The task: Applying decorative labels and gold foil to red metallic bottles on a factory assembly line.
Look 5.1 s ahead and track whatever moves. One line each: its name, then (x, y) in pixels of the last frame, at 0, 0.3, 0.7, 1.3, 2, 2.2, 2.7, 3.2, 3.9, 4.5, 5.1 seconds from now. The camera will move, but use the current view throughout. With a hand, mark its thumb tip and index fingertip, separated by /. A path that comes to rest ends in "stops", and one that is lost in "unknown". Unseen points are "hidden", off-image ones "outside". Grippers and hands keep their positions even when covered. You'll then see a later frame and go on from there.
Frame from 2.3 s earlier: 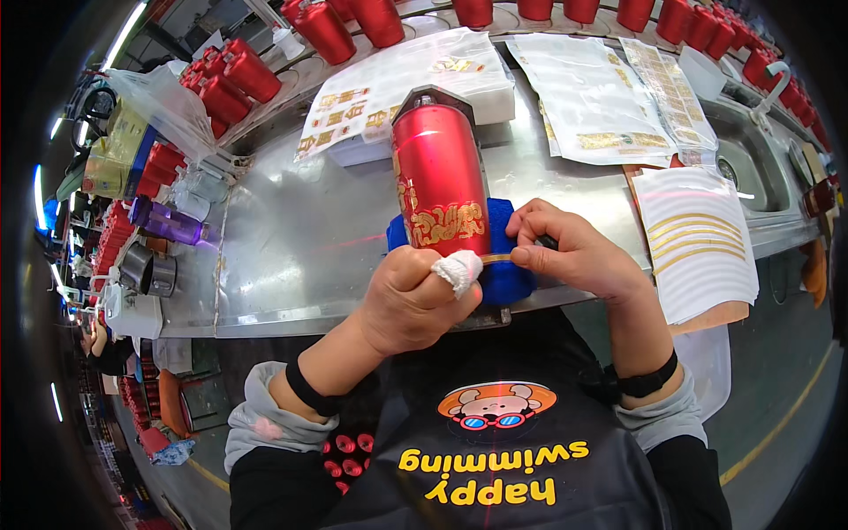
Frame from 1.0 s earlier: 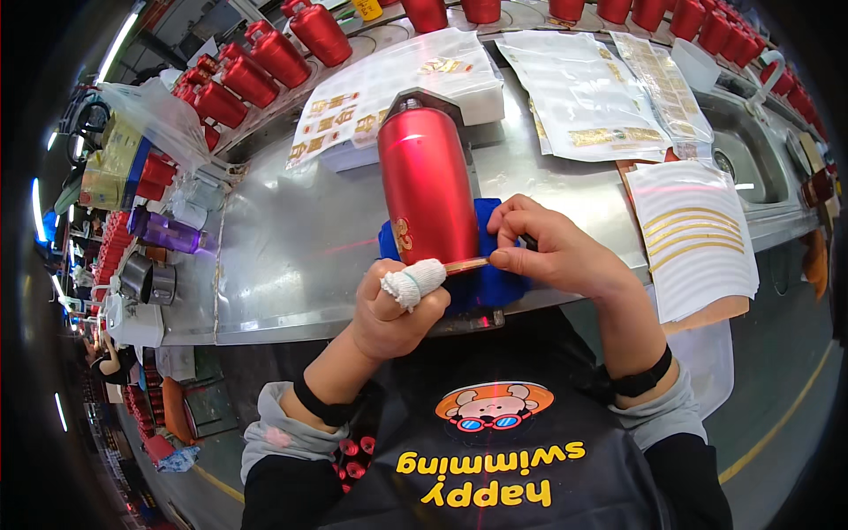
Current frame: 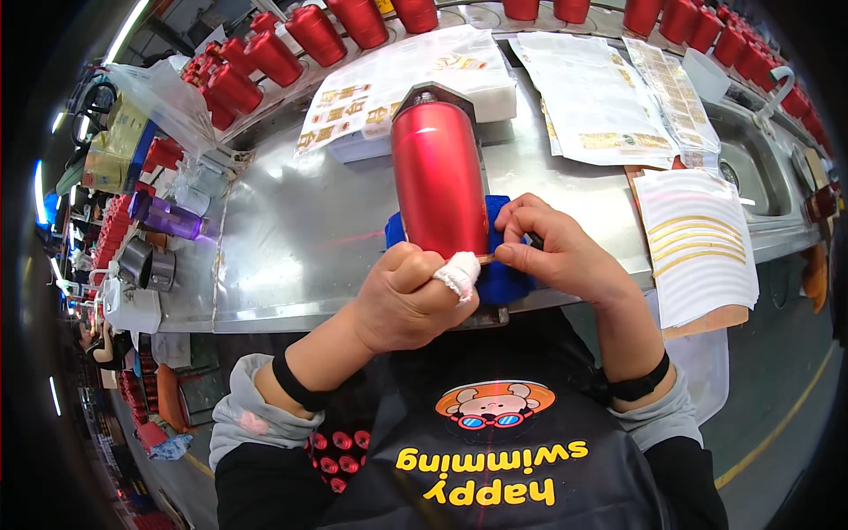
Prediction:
thin gold foil strip: (485, 258) (487, 259) (473, 263) (485, 258) (482, 261) (462, 264) (471, 263) (456, 267) (454, 263) (462, 261) (452, 262)
dark green scraper: (534, 240) (534, 241) (535, 242) (535, 244) (540, 237) (547, 240) hidden hidden hidden (523, 251) (572, 221)
left hand: (444, 295)/(462, 297) (450, 281)/(474, 281) (441, 280)/(447, 277) (457, 291)/(468, 291) (450, 287)/(473, 284) (453, 265)/(448, 216) (459, 257)/(420, 202) (433, 300)/(419, 265) (430, 305)/(410, 270) (425, 289)/(414, 266) (463, 280)/(473, 247)
right hand: (497, 256)/(517, 256) (502, 253)/(506, 258) (505, 250)/(511, 261) (500, 263)/(512, 263) (512, 251)/(504, 222) (516, 251)/(509, 218) (485, 273)/(495, 241) (484, 273)/(496, 241) (486, 270)/(499, 238) (488, 269)/(501, 238) (546, 220)/(542, 186)

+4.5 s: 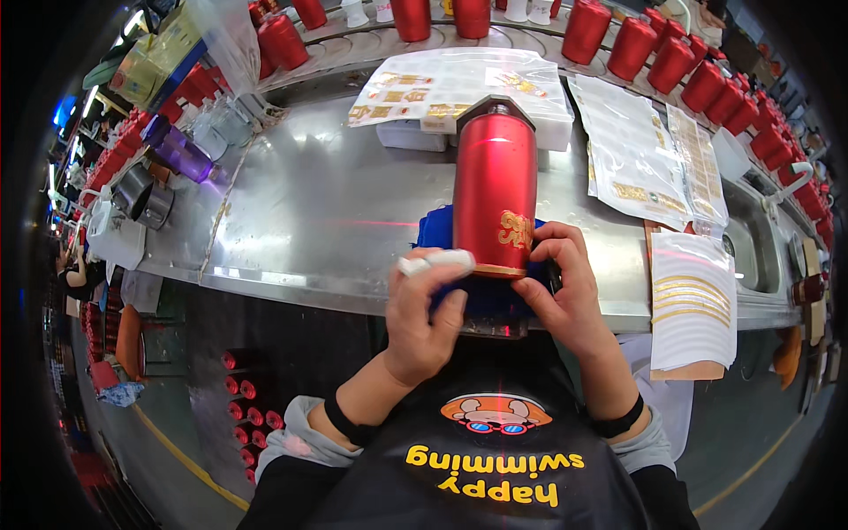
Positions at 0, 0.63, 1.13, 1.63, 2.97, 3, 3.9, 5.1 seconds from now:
red metallic bottle with gold patterns: (496, 193) (498, 190) (495, 192) (494, 191) (462, 217) (461, 217) (499, 200) (496, 196)
thin gold foil strip: (498, 270) (489, 269) (481, 268) (483, 270) (459, 308) (458, 309) (495, 282) (491, 281)
dark green scraper: (553, 274) (602, 257) (527, 273) (534, 276) hidden hidden hidden (557, 183)
gold square seal and script decal: hidden hidden hidden hidden (722, 198) (723, 195) (598, 151) (507, 184)
left hand: (458, 290)/(457, 264) (495, 289)/(520, 259) (486, 276)/(470, 204) (487, 271)/(468, 194) (446, 287)/(416, 234) (446, 287)/(416, 235) (484, 285)/(455, 210) (497, 160)/(473, 129)
right hand: (516, 284)/(536, 258) (580, 251)/(584, 221) (528, 255)/(532, 243) (533, 258)/(536, 248) (719, 198)/(723, 208) (721, 197)/(725, 206) (627, 146)/(632, 140) (519, 214)/(521, 164)

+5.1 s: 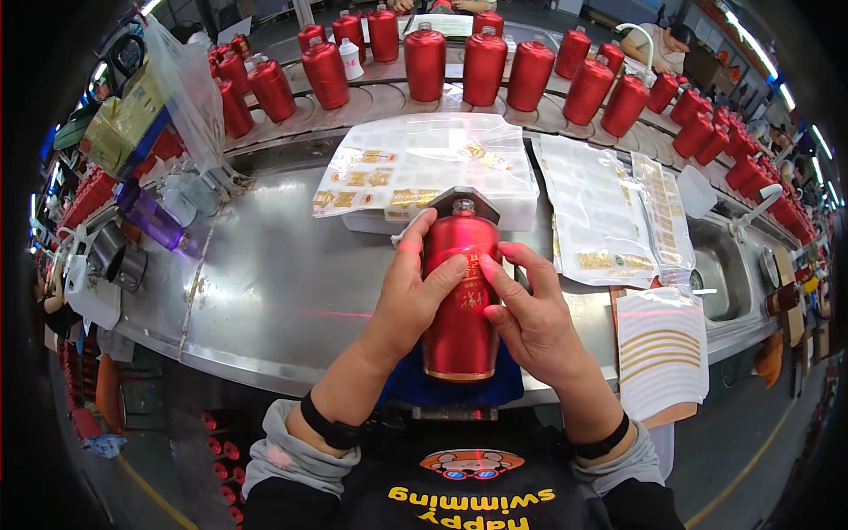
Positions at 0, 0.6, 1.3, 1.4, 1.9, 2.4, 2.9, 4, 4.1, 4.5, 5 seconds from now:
dark green scraper: (521, 278) (520, 278) (513, 283) (513, 284) (508, 287) (510, 288) (511, 289) (472, 360) (506, 237) (458, 279) (553, 321)
left hand: (461, 260)/(436, 218) (457, 262)/(431, 220) (439, 262)/(427, 227) (436, 259)/(427, 227) (459, 270)/(428, 228) (454, 258)/(431, 227) (455, 264)/(431, 229) (469, 377)/(415, 284) (470, 379)/(415, 287) (468, 377)/(418, 291) (477, 329)/(479, 237)
right hand: (484, 310)/(484, 264) (480, 311)/(485, 257) (493, 291)/(509, 238) (493, 288)/(507, 238) (480, 284)/(504, 236) (481, 283)/(505, 234) (483, 283)/(502, 237) (459, 327)/(460, 315) (482, 285)/(486, 275) (461, 278)/(471, 264) (538, 339)/(546, 321)

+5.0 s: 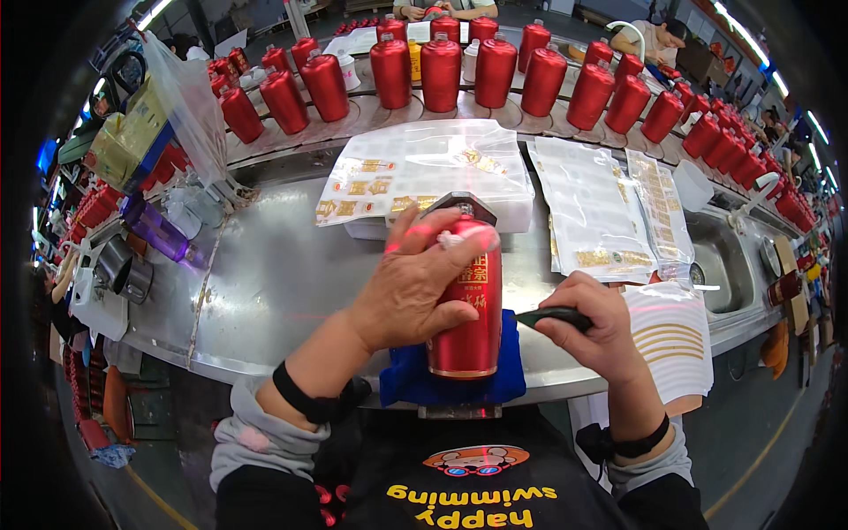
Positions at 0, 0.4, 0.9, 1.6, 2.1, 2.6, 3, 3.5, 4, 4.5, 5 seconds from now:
red metallic bottle with gold patterns: (465, 298) (461, 297) (457, 312) (227, 472) (258, 457) (235, 456) hidden hidden hidden hidden hidden
red metallic bottle: hidden hidden (555, 82) (572, 118) (683, 132) (689, 160) (507, 313) (466, 294) stops
dark green scraper: (553, 318) (458, 246) hidden hidden hidden hidden hidden (520, 253) (562, 208) (598, 166) (575, 252)
gold square seal and script decal: (474, 280) (470, 292) (473, 316) (231, 478) hidden hidden hidden hidden hidden hidden hidden
gold decal with two large characters: (481, 162) (481, 162) (481, 162) (481, 162) (481, 162) (481, 162) (481, 162) (481, 162) (504, 159) (552, 173) (546, 255)
left hand: (479, 328)/(478, 240) (422, 343)/(419, 293) (456, 233)/(469, 238) (198, 482)/(190, 473) (256, 452)/(255, 458) (259, 449)/(254, 450) (405, 425)/(383, 368) (467, 374)/(436, 290) (468, 378)/(441, 302) (464, 374)/(438, 295) (520, 278)/(515, 246)
right hand: (539, 336)/(545, 318) (451, 257)/(458, 239) (527, 49)/(542, 50) (516, 219)/(516, 207) (661, 88)/(659, 95) (729, 100)/(722, 101) (538, 189)/(516, 201) (507, 188)/(488, 211) (527, 165)/(531, 163) (571, 165)/(578, 158) (544, 267)/(551, 249)

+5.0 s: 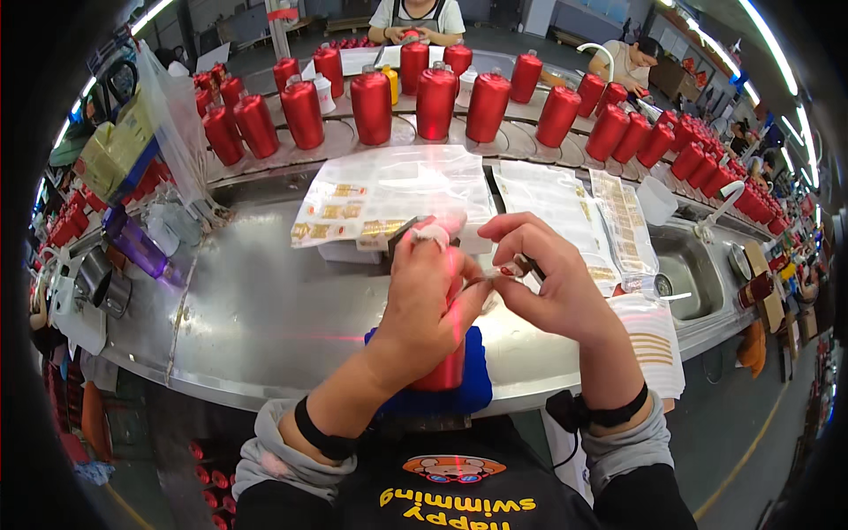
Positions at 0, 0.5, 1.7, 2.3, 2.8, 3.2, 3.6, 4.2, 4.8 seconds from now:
dark green scraper: (531, 268) (562, 268) (522, 251) (470, 253) (467, 252) stops
gold decal with two large characters: (504, 272) (500, 291) (453, 291) (439, 303) stops
left hand: (480, 294)/(475, 265) (465, 349)/(466, 299) (444, 385)/(412, 302) (441, 321)/(394, 264) (433, 315)/(393, 263) (428, 313)/(393, 263) (426, 311)/(394, 263) (418, 306)/(393, 262) (423, 305)/(401, 263)
right hand: (503, 283)/(508, 266) (530, 270)/(536, 266) (476, 274)/(487, 265) (439, 263)/(447, 257) (439, 261)/(446, 254) (437, 262)/(446, 254) (437, 261)/(450, 257) (435, 259)/(450, 258) (436, 256)/(442, 249)

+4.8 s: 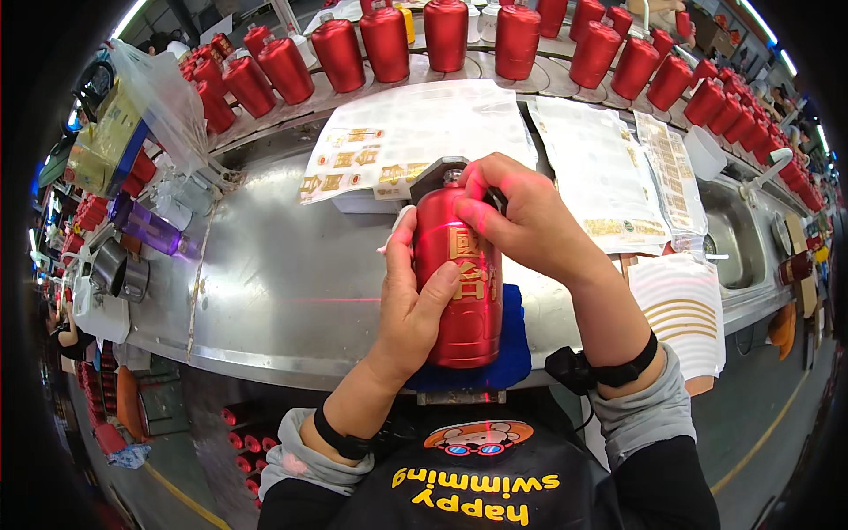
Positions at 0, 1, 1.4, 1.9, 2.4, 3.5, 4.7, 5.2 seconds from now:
dark green scraper: (497, 199) (536, 227) (512, 200) (513, 199) (514, 271) stops
left hand: (452, 265)/(425, 214) (457, 247)/(422, 202) (460, 248)/(421, 201) (454, 241)/(422, 203) (463, 271)/(418, 210) (453, 236)/(421, 199) (465, 279)/(417, 212) (472, 285)/(413, 211)
right hand: (467, 205)/(474, 196) (502, 226)/(500, 188) (477, 204)/(483, 199) (482, 200)/(487, 189) (476, 287)/(504, 211) (478, 279)/(502, 211) (475, 282)/(502, 208) (475, 286)/(501, 208)

